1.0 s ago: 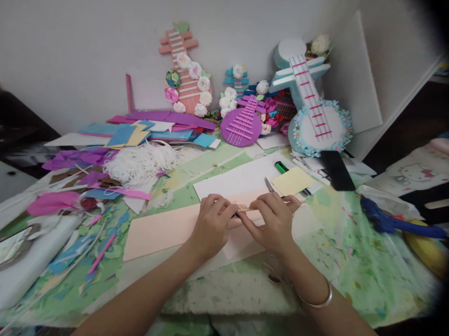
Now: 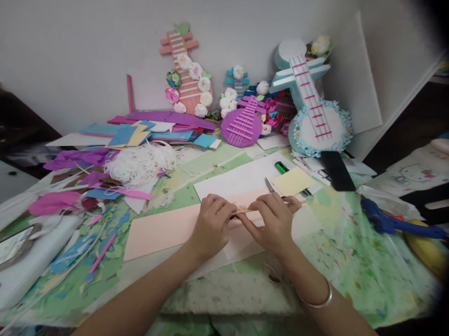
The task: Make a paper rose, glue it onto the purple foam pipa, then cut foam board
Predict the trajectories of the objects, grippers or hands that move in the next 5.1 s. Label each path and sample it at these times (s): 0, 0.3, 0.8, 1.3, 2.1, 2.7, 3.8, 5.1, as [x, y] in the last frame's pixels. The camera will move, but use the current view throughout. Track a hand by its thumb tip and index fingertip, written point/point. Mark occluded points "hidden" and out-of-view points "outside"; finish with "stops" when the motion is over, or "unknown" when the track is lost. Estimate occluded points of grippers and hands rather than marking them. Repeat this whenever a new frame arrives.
peach paper rose piece: [239, 208] [238, 208] [237, 207] [237, 207] [237, 206] [237, 206] [218, 210] [223, 205]
thin wooden skewer: [247, 211] [247, 211] [246, 211] [247, 211] [247, 208] [248, 204] [255, 192] hidden
left hand: [231, 212]/[237, 215] [229, 212]/[237, 216] [227, 213]/[235, 216] [228, 210]/[237, 217] [229, 210]/[234, 212] [237, 211]/[238, 207] [221, 197]/[221, 195] [228, 210]/[224, 188]
right hand: [242, 209]/[253, 212] [241, 209]/[253, 212] [241, 210]/[252, 212] [241, 209]/[253, 212] [243, 206]/[251, 208] [249, 206]/[250, 207] [272, 195]/[264, 188] [225, 212]/[225, 195]

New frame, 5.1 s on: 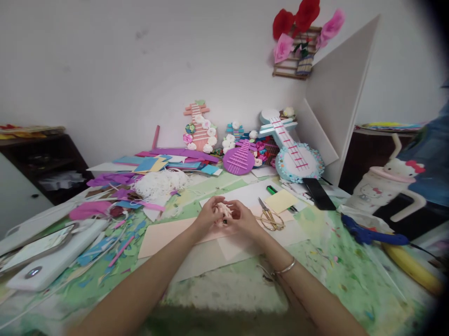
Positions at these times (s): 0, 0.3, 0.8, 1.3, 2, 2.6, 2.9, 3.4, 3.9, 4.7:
left hand: [227, 215]/[225, 200] [227, 218]/[228, 200] [225, 218]/[231, 198] [224, 214]/[229, 199] [227, 208]/[228, 208] [230, 211]/[229, 209] [228, 213]/[227, 211] [227, 210]/[227, 211] [229, 209]/[223, 204] [228, 210]/[225, 211]
right hand: [225, 219]/[225, 206] [233, 216]/[233, 200] [231, 216]/[232, 200] [234, 216]/[233, 200] [231, 213]/[229, 206] [233, 211]/[232, 207] [234, 214]/[230, 208] [235, 212]/[230, 205] [230, 213]/[231, 201] [228, 217]/[230, 201]

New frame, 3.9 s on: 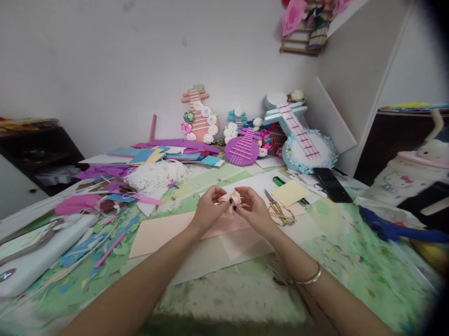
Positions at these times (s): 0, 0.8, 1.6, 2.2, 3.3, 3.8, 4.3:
left hand: [232, 202]/[226, 196] [231, 203]/[228, 204] [226, 203]/[223, 204] [228, 204]/[233, 198] [232, 205]/[236, 208] [232, 207]/[237, 201] [231, 203]/[233, 200]

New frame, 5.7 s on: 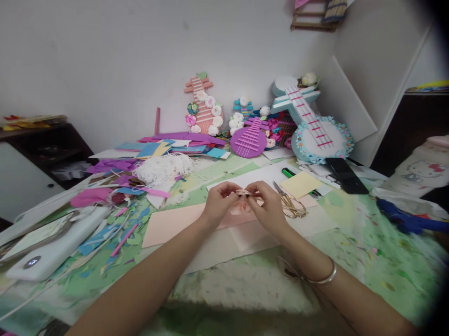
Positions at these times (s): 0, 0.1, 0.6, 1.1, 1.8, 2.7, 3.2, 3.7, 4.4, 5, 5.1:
left hand: [242, 194]/[242, 192] [243, 194]/[242, 191] [243, 193]/[241, 189] [244, 196]/[242, 183] [241, 191]/[236, 190] [241, 193]/[241, 190] [244, 194]/[242, 192] stops
right hand: [251, 197]/[247, 197] [249, 197]/[246, 194] [253, 197]/[248, 194] [253, 196]/[254, 197] [246, 198]/[248, 184] [248, 195]/[245, 186] [251, 195]/[245, 188] [248, 193]/[245, 191] [250, 200]/[243, 187] [247, 194]/[247, 190] [248, 196]/[248, 192]

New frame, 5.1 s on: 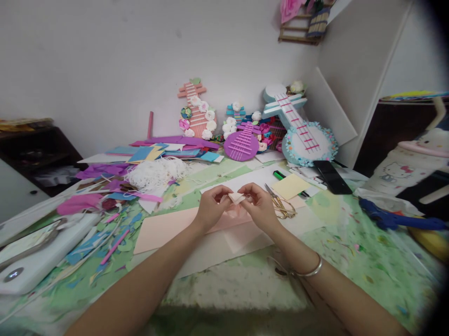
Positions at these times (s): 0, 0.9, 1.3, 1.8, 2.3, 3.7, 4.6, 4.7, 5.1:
left hand: [233, 198]/[234, 197] [231, 194]/[224, 194] [234, 197]/[233, 191] stops
right hand: [239, 199]/[240, 195] [240, 197]/[242, 185] [239, 198]/[238, 188] [243, 195]/[240, 189] [235, 204]/[235, 187] [241, 199]/[238, 188] [244, 202]/[235, 192] stops

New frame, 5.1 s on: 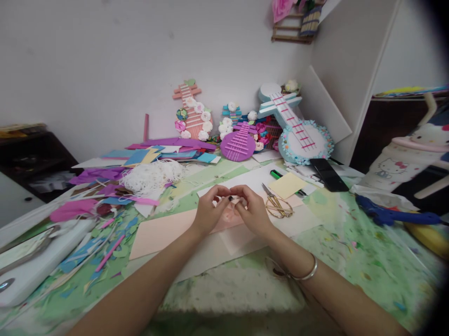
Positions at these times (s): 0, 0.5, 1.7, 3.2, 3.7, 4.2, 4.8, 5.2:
right hand: [241, 204]/[231, 194] [235, 201]/[234, 191] [236, 199]/[235, 191] [235, 201]/[237, 187] [235, 201]/[232, 191] [238, 199]/[234, 198] [235, 198]/[237, 189] [238, 198]/[239, 190]

